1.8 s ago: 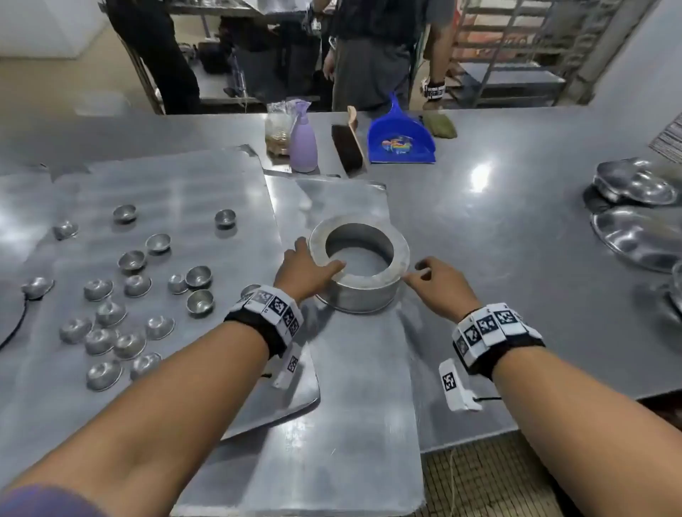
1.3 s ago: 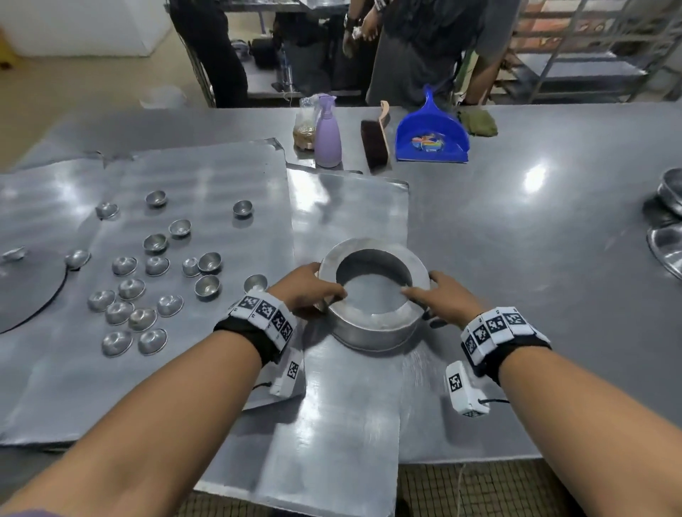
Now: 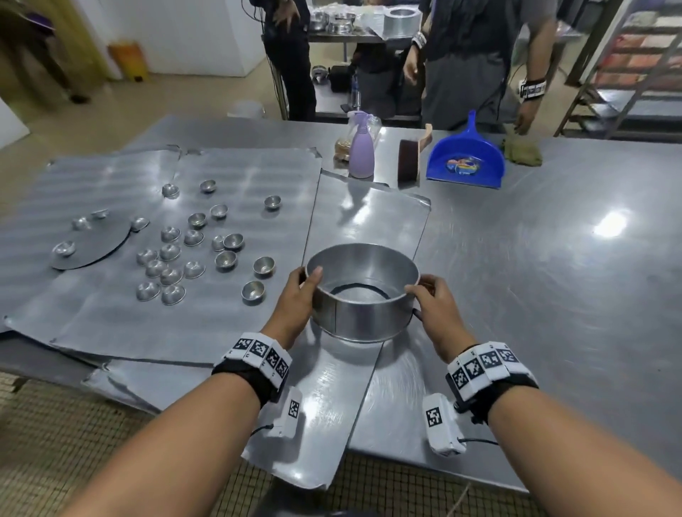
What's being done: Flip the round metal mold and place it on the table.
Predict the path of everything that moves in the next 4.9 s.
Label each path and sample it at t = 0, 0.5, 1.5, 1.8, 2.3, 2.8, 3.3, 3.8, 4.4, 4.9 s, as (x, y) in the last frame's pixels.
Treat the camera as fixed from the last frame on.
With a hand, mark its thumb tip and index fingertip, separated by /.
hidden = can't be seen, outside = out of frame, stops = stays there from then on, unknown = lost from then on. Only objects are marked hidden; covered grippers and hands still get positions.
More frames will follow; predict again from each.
round metal cake mold: (361, 291) (362, 303) (383, 302) stops
flat round metal disc: (93, 241) (93, 241) (93, 241) (93, 241) (93, 241) (93, 241) (93, 237) (87, 238) (72, 233) (55, 210)
small metal cup: (64, 249) (64, 249) (64, 249) (64, 249) (64, 249) (64, 249) (60, 238) (46, 238) (47, 245) (47, 245)
left hand: (320, 268)/(316, 268) (328, 308)/(320, 284) (289, 288)/(280, 279) (178, 295)/(178, 285) (24, 286)/(24, 285) (37, 256)/(33, 248) (63, 242)/(61, 239) (44, 244)/(53, 234) (51, 223)/(61, 219) (31, 205)/(34, 208)
right hand: (407, 285)/(414, 278) (403, 320)/(413, 295) (354, 286)/(362, 272) (216, 265)/(227, 262) (91, 259)/(105, 259) (105, 236)/(122, 231) (106, 238)/(130, 224) (104, 240)/(121, 231) (87, 232)/(100, 221) (81, 209)/(87, 215)

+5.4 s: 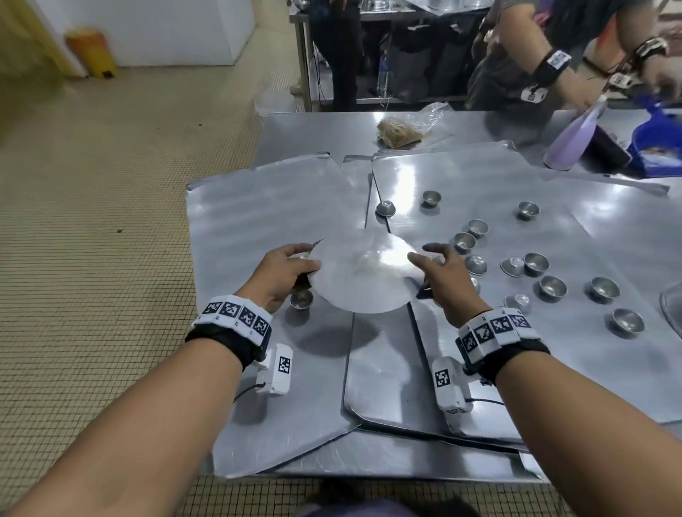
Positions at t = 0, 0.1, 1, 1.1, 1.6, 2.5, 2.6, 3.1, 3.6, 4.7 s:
round metal cake mold: (672, 309) (672, 309) (672, 309) (672, 309) (672, 309) (672, 309) (672, 309) (672, 309) (666, 318) outside
flat round metal disc: (365, 271) (379, 274) outside outside outside outside outside outside outside outside
left hand: (318, 265)/(314, 251) (333, 269)/(330, 256) (663, 333)/(646, 304) outside/(677, 307) outside outside outside outside outside outside
right hand: (411, 254)/(420, 251) (416, 261)/(427, 252) outside outside outside outside outside outside outside outside

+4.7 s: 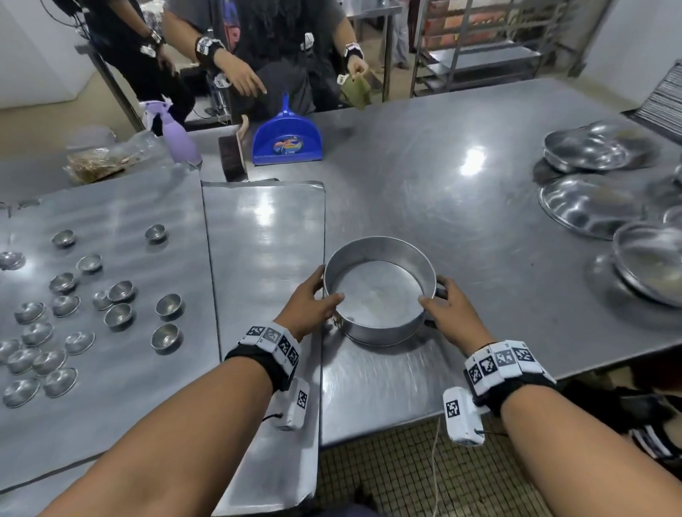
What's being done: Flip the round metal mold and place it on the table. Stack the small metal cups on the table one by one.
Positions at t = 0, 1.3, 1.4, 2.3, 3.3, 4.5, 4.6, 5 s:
round metal cake mold: (379, 290) (377, 275) stops
flat round metal disc: (377, 294) (371, 275) stops
small metal cup: (79, 341) (79, 341) (79, 341) (108, 342) (88, 359) (108, 342) (113, 342) (114, 332)
small metal cup: (165, 338) hidden hidden (172, 334) (175, 338) (150, 337) (137, 337) (108, 330)
left hand: (342, 295)/(336, 265) (196, 306)/(196, 310) (159, 321)/(161, 320) (95, 349)/(100, 336) (75, 376)/(79, 363) (89, 351)/(99, 341) (93, 347)/(106, 339) (88, 321)/(106, 327)
right hand: (419, 298)/(426, 279) (261, 287)/(266, 278) (228, 303)/(233, 293) (159, 350)/(163, 318) (163, 355)/(168, 326) (126, 352)/(146, 325) (110, 353)/(136, 321) (76, 351)/(102, 313)

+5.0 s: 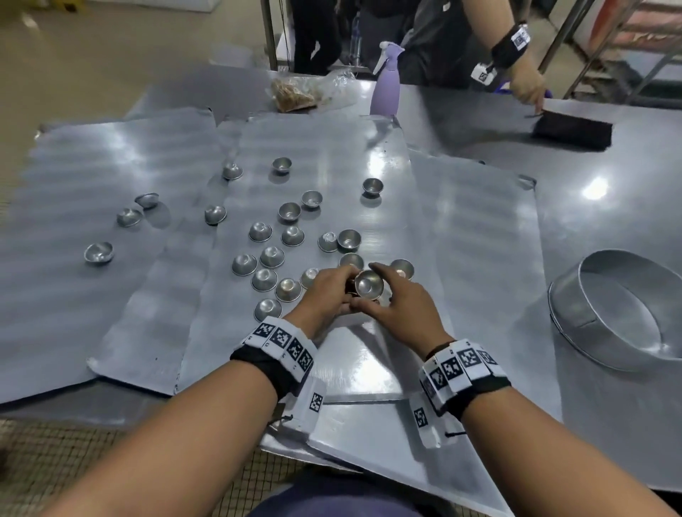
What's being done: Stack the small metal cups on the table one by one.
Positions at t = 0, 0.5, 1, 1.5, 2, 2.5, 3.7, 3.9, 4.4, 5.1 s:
small metal cup: (360, 285) (349, 279) (343, 279) (320, 289) (306, 286) (250, 295) (299, 306) (306, 319) (315, 340) (296, 300)
small metal cup: (369, 284) (348, 279) (342, 278) (320, 288) (308, 283) (253, 293) (299, 303) (305, 316) (312, 336) (296, 297)
small metal cup: (401, 269) (399, 270) (394, 280) (356, 285) (309, 282) (253, 292) (299, 302) (304, 314) (312, 335) (296, 297)
small metal cup: (311, 278) hidden hidden hidden hidden (309, 280) (342, 314) (354, 321) (363, 329) (299, 295)
left hand: (359, 270)/(364, 279) (350, 281)/(354, 279) (341, 282)/(346, 282) (319, 285)/(327, 290) (299, 281)/(305, 289) (251, 299)/(258, 303) (295, 307)/(304, 306) (301, 318)/(310, 317) (307, 342)/(311, 343) (279, 280)/(292, 290)
right hand: (354, 298)/(369, 265) (386, 278)/(398, 252) (381, 289)/(391, 266) (342, 297)/(351, 274) (301, 302)/(313, 262) (312, 290)/(308, 261) (336, 319)/(348, 322) (348, 326)/(360, 330) (359, 344)/(357, 312) (286, 317)/(299, 280)

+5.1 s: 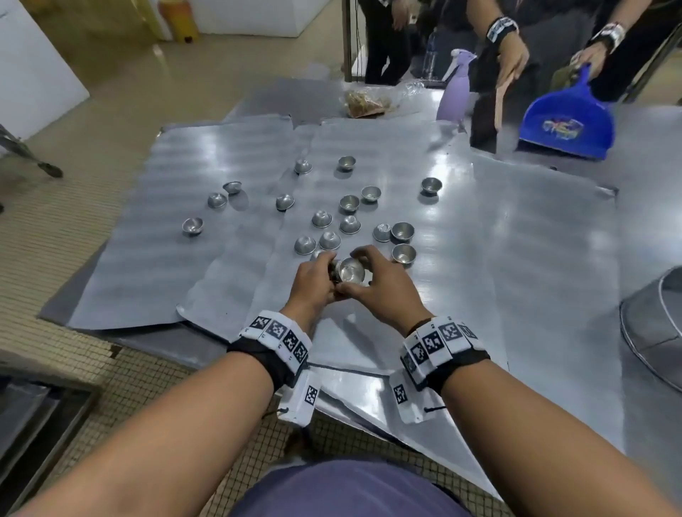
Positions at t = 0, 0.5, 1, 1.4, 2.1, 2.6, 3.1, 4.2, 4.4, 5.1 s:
small metal cup: (347, 273) (306, 250) (318, 246) (340, 250) (351, 254) (348, 250) (328, 239) (310, 249) (322, 249) (323, 251)
small metal cup: (347, 273) (306, 250) (318, 246) (340, 250) (351, 254) (348, 250) (328, 239) (310, 249) (322, 249) (323, 251)
small metal cup: (347, 273) (306, 250) (318, 246) (340, 250) (351, 254) (348, 250) (328, 239) (310, 249) (322, 249) (323, 251)
small metal cup: (351, 271) (306, 249) (318, 245) (340, 250) (351, 254) (348, 250) (328, 239) (310, 249) (322, 249) (323, 251)
small metal cup: (340, 269) (339, 268) (356, 267) (378, 273) (387, 279) (379, 256) (329, 237) (311, 249) (323, 249) (324, 252)
small metal cup: (320, 286) (320, 286) (320, 286) (320, 286) (320, 286) (320, 286) (320, 286) (352, 270) (364, 274) (357, 255)
left hand: (335, 255)/(345, 266) (306, 254)/(312, 252) (317, 249)/(322, 251) (336, 251)/(338, 256) (349, 256)/(349, 257) (347, 248)/(345, 252) (325, 235)/(327, 244) (306, 251)/(310, 255) (321, 251)/(322, 255) (322, 254)/(324, 252)
right hand: (337, 286)/(352, 256) (341, 270)/(340, 249) (344, 275)/(357, 253) (369, 280)/(377, 266) (378, 291)/(388, 271) (361, 269)/(382, 247) (314, 258)/(341, 223) (347, 280)/(349, 267) (356, 284)/(362, 271) (343, 264)/(359, 242)

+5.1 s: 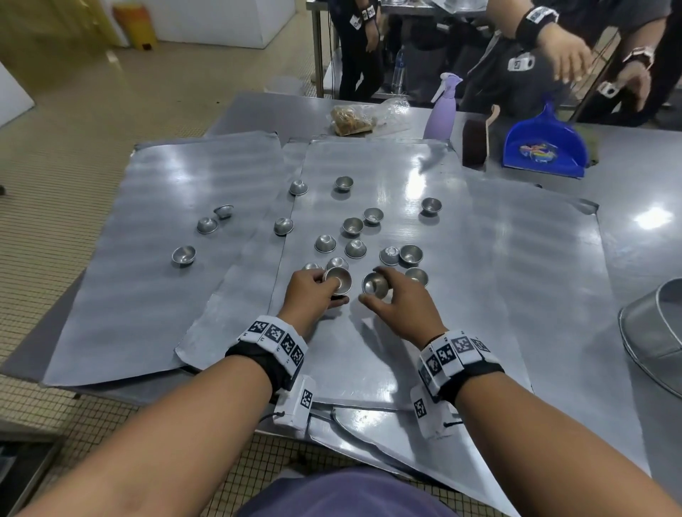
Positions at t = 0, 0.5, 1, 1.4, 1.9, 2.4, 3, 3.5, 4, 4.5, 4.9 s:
small metal cup: (337, 281) (327, 276) (295, 275) (298, 278) (330, 276) (347, 279) (320, 271) (296, 263) (295, 258) (307, 257) (316, 263)
small metal cup: (337, 281) (327, 276) (295, 275) (298, 278) (330, 276) (347, 279) (320, 271) (296, 263) (295, 258) (307, 257) (316, 263)
small metal cup: (337, 281) (327, 276) (295, 275) (298, 278) (330, 276) (347, 279) (320, 271) (296, 263) (295, 258) (307, 257) (316, 263)
small metal cup: (337, 281) (327, 276) (295, 275) (298, 278) (330, 276) (347, 279) (320, 271) (296, 263) (295, 258) (307, 257) (316, 263)
small metal cup: (337, 281) (327, 276) (295, 275) (298, 278) (330, 276) (347, 279) (320, 271) (296, 263) (295, 258) (307, 257) (316, 263)
small metal cup: (375, 285) (331, 275) (297, 276) (301, 278) (331, 276) (347, 279) (322, 272) (299, 264) (299, 260) (311, 260) (321, 265)
small metal cup: hidden hidden (328, 286) (334, 290) (366, 290) (384, 298) (345, 267) (296, 262) (295, 258) (307, 257) (316, 263)
small metal cup: (336, 263) (336, 263) (336, 263) (336, 263) (336, 263) (336, 263) (336, 263) (336, 263) (338, 270) (351, 272) (363, 283)
left hand: (336, 284)/(338, 282) (320, 265)/(328, 275) (293, 278)/(298, 280) (295, 281)/(299, 283) (329, 280)/(332, 282) (346, 282)/(348, 284) (319, 272)/(325, 277) (295, 262)/(298, 265) (292, 259)/(297, 259) (304, 260)/(310, 262) (314, 265)/(319, 266)
right hand: (362, 296)/(374, 270) (317, 290)/(330, 258) (328, 293)/(329, 276) (335, 298)/(334, 279) (358, 299)/(366, 276) (378, 310)/(384, 283) (333, 278)/(346, 256) (312, 271)/(325, 249) (336, 277)/(341, 263) (342, 281)/(352, 266) (352, 289)/(363, 274)

